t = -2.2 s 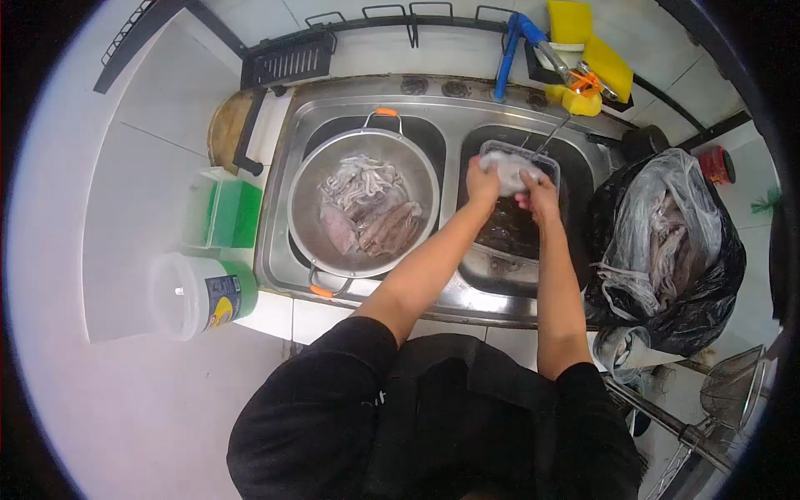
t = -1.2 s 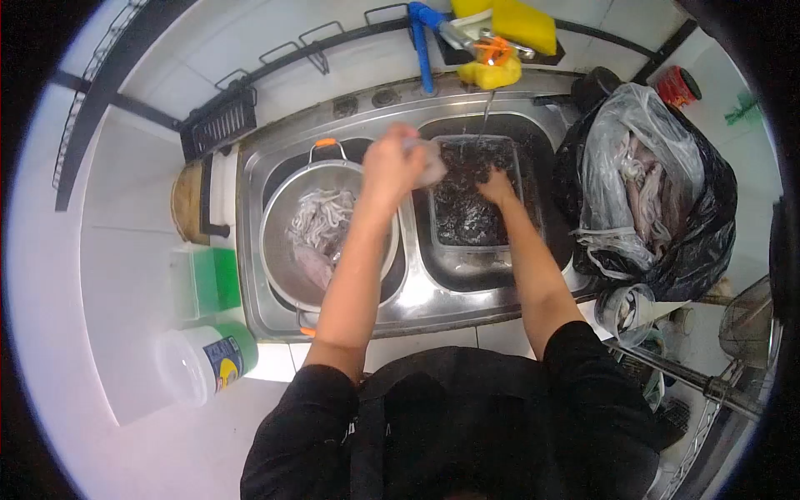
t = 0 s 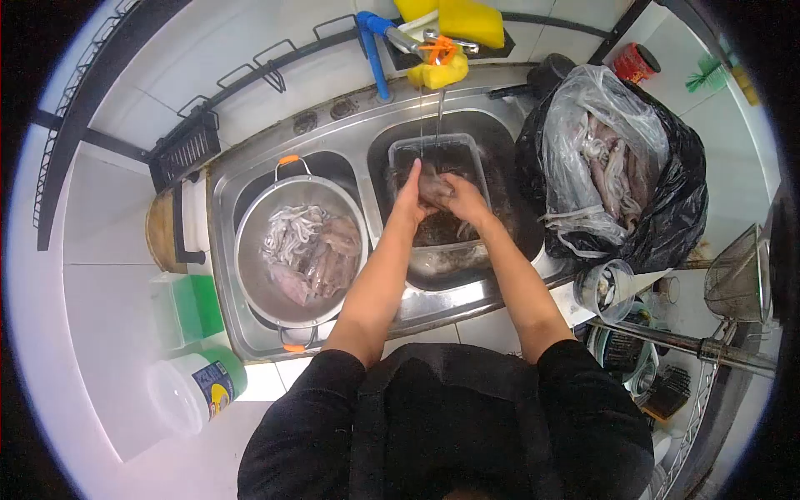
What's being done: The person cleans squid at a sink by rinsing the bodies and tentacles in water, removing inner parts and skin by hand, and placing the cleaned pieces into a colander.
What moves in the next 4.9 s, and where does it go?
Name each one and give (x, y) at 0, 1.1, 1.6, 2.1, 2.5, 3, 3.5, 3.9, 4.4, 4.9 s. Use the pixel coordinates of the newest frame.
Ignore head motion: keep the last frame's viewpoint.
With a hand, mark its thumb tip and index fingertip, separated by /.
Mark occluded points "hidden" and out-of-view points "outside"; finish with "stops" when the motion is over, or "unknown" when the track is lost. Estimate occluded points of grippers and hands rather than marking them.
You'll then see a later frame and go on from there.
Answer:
pale pink squid body: (434, 187) (409, 182) (407, 192) (409, 192) (401, 189) (404, 194) (390, 204) (393, 195) (398, 201) (401, 203)
squid head with tentacles: (464, 226) (442, 205) hidden hidden hidden hidden hidden (419, 233) (432, 247) (423, 235)
left hand: (420, 166)/(429, 174) (367, 161)/(379, 159) (368, 176)/(378, 172) (367, 175)/(382, 172) (356, 178)/(373, 175) (356, 170)/(375, 169) (358, 177)/(369, 180) (349, 167)/(366, 173) (362, 168)/(373, 178) (358, 172)/(367, 182)
right hand: (441, 198)/(446, 180) (440, 210)/(438, 188) (436, 213)/(419, 201) (437, 222)/(415, 204) (445, 226)/(419, 203) (431, 231)/(416, 214) (438, 239)/(409, 230) (426, 236)/(409, 222) stops

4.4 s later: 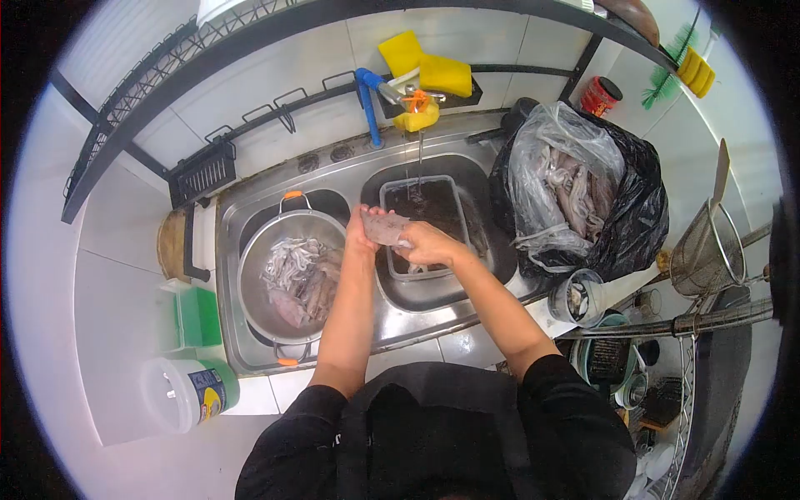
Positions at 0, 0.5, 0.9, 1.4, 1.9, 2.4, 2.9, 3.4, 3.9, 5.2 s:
squid head with tentacles: (414, 264) (406, 254) (396, 255) (395, 257) (404, 246) (399, 269) (399, 270) (399, 271) (398, 263) (391, 214)
left hand: (356, 201)/(365, 209) (353, 206)/(360, 213) (345, 203)/(358, 207) (345, 198)/(355, 209) (340, 204)/(351, 211) (343, 200)/(356, 209) (346, 200)/(356, 206) (348, 200)/(354, 202) (355, 204)/(365, 209) (368, 207)/(380, 205)
right hand: (406, 252)/(393, 242) (404, 258)/(390, 243) (397, 254)/(389, 241) (387, 258)/(378, 243) (394, 248)/(387, 235) (373, 264)/(362, 220) (382, 264)/(367, 226) (387, 260)/(374, 234) (386, 249)/(375, 226) (394, 230)/(397, 227)

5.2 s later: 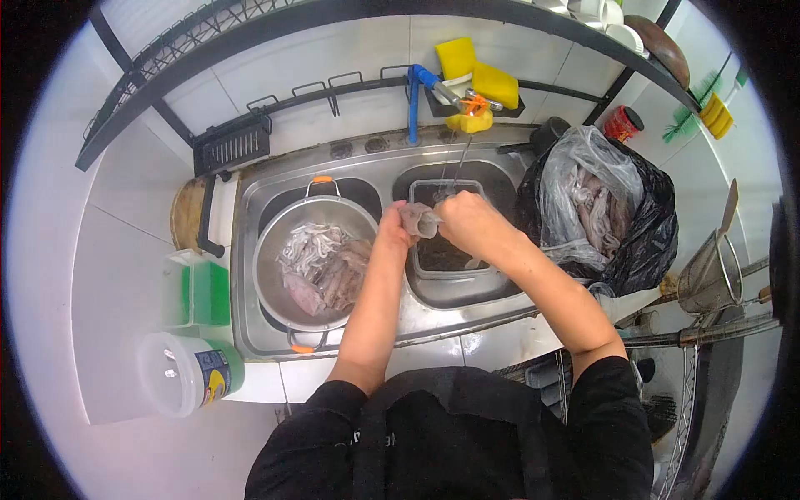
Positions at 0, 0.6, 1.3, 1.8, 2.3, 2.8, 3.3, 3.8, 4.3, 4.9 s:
pale pink squid body: (419, 220) (410, 223) (399, 218) (383, 173) stops
squid head with tentacles: (445, 207) (441, 217) (493, 200) (498, 188) (483, 199) (461, 206) (440, 200) (439, 195) (464, 201) (473, 209)
small strip of squid innards: hidden hidden (461, 226) (470, 199) (456, 206) (451, 227) (444, 241) (444, 220) (467, 235) (485, 231)
left hand: (404, 200)/(416, 201) (402, 202)/(410, 203) (393, 201)/(398, 199) (356, 162)/(364, 160) (398, 167)/(392, 152) (456, 215)/(459, 205) (447, 205)/(449, 207) (443, 196)/(438, 199) (474, 206)/(466, 205) (479, 211)/(478, 213)
right hand: (448, 223)/(449, 221) (451, 219)/(454, 217) (491, 180)/(488, 172) (498, 179)/(493, 173) (477, 196)/(465, 178) (468, 209)/(458, 196) (473, 205)/(474, 199) (449, 214)/(451, 210) (472, 219)/(476, 216) (493, 232)/(494, 227)

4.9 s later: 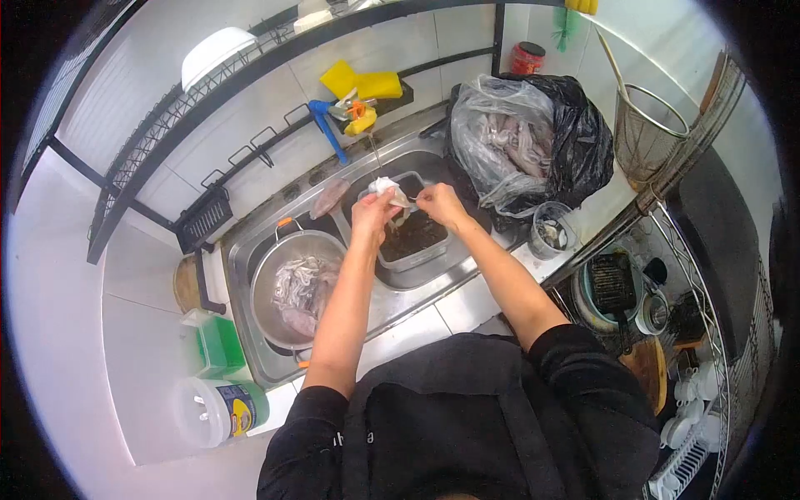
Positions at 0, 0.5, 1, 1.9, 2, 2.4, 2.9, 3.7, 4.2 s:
squid head with tentacles: (386, 189) (419, 163) (528, 160) (502, 161) (495, 154) (416, 160) (399, 226) (403, 223) (391, 207)
small strip of squid innards: (409, 204) (431, 194) (545, 182) (552, 215) (549, 220) hidden hidden hidden hidden
left hand: (391, 188)/(393, 191) (423, 163)/(424, 166) (533, 161)/(530, 162) (505, 159)/(504, 162) (496, 151)/(495, 154) (420, 157)/(423, 160) (400, 229)/(398, 228) (399, 225)/(399, 232) (376, 201)/(379, 200)
right hand: (419, 202)/(420, 198) (440, 176)/(433, 177) (547, 190)/(543, 201) (556, 219)/(555, 223) (557, 220)/(554, 222) (509, 187)/(509, 188) (396, 218)/(401, 223) (399, 211)/(401, 206) (389, 205)/(387, 200)

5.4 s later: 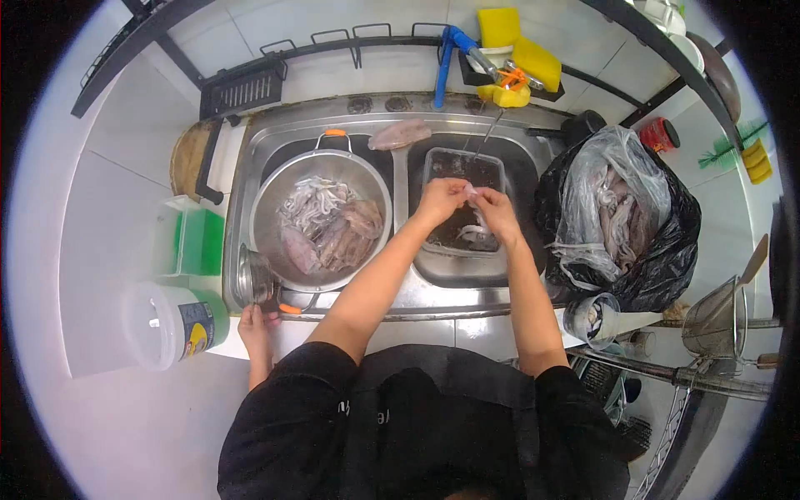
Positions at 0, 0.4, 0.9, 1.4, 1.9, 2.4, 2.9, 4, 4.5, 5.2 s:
squid head with tentacles: (474, 200) (477, 209) (475, 208) (473, 208) (467, 208) (478, 215) (489, 215) (468, 207) (478, 201) (485, 207)
left hand: (468, 193)/(467, 186) (469, 204)/(468, 203) (468, 206)/(470, 208) (468, 208)/(468, 211) (463, 207)/(467, 211) (444, 181)/(449, 190) (435, 169)/(436, 182) (460, 189)/(458, 189) (456, 183)/(454, 179) (436, 181)/(438, 176)
right hand: (473, 196)/(469, 197) (474, 208)/(475, 206) (477, 206)/(478, 202) (472, 202)/(474, 198) (465, 199)/(473, 201) (483, 187)/(477, 208) (500, 183)/(484, 213) (466, 195)/(464, 191) (482, 193)/(481, 190) (486, 202)/(482, 198)

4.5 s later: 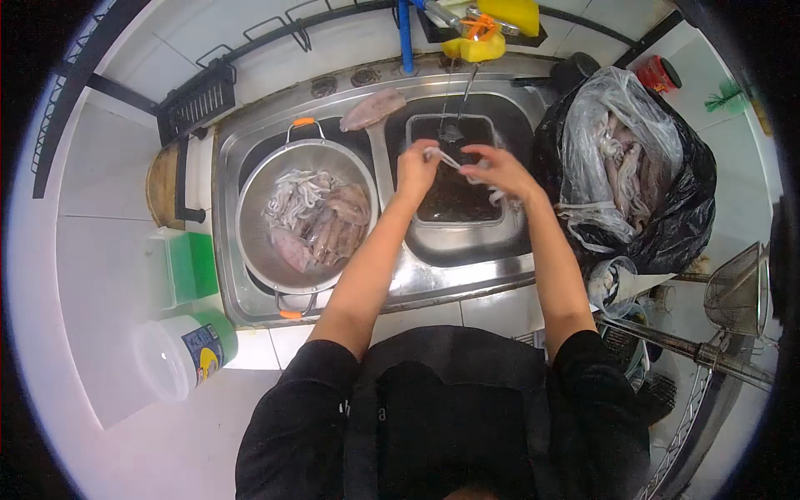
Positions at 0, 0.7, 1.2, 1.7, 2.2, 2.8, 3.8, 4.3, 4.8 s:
squid head with tentacles: (466, 170) (475, 174) (454, 179) (446, 166) (447, 183) (452, 177) (465, 201) (473, 204) (476, 207)
left hand: (439, 153)/(437, 148) (418, 154)/(419, 148) (456, 189)/(440, 170) (421, 127)/(431, 128) (439, 186)/(437, 186) (450, 187)/(455, 170) (458, 201)/(465, 185) (471, 208)/(473, 197) (476, 212)/(477, 200)
right hand: (469, 161)/(468, 157) (475, 170)/(470, 165) (455, 182)/(456, 163) (448, 173)/(449, 152) (464, 179)/(468, 173) (481, 174)/(474, 165) (478, 202)/(479, 197) (484, 202)/(481, 198) (488, 203)/(486, 204)

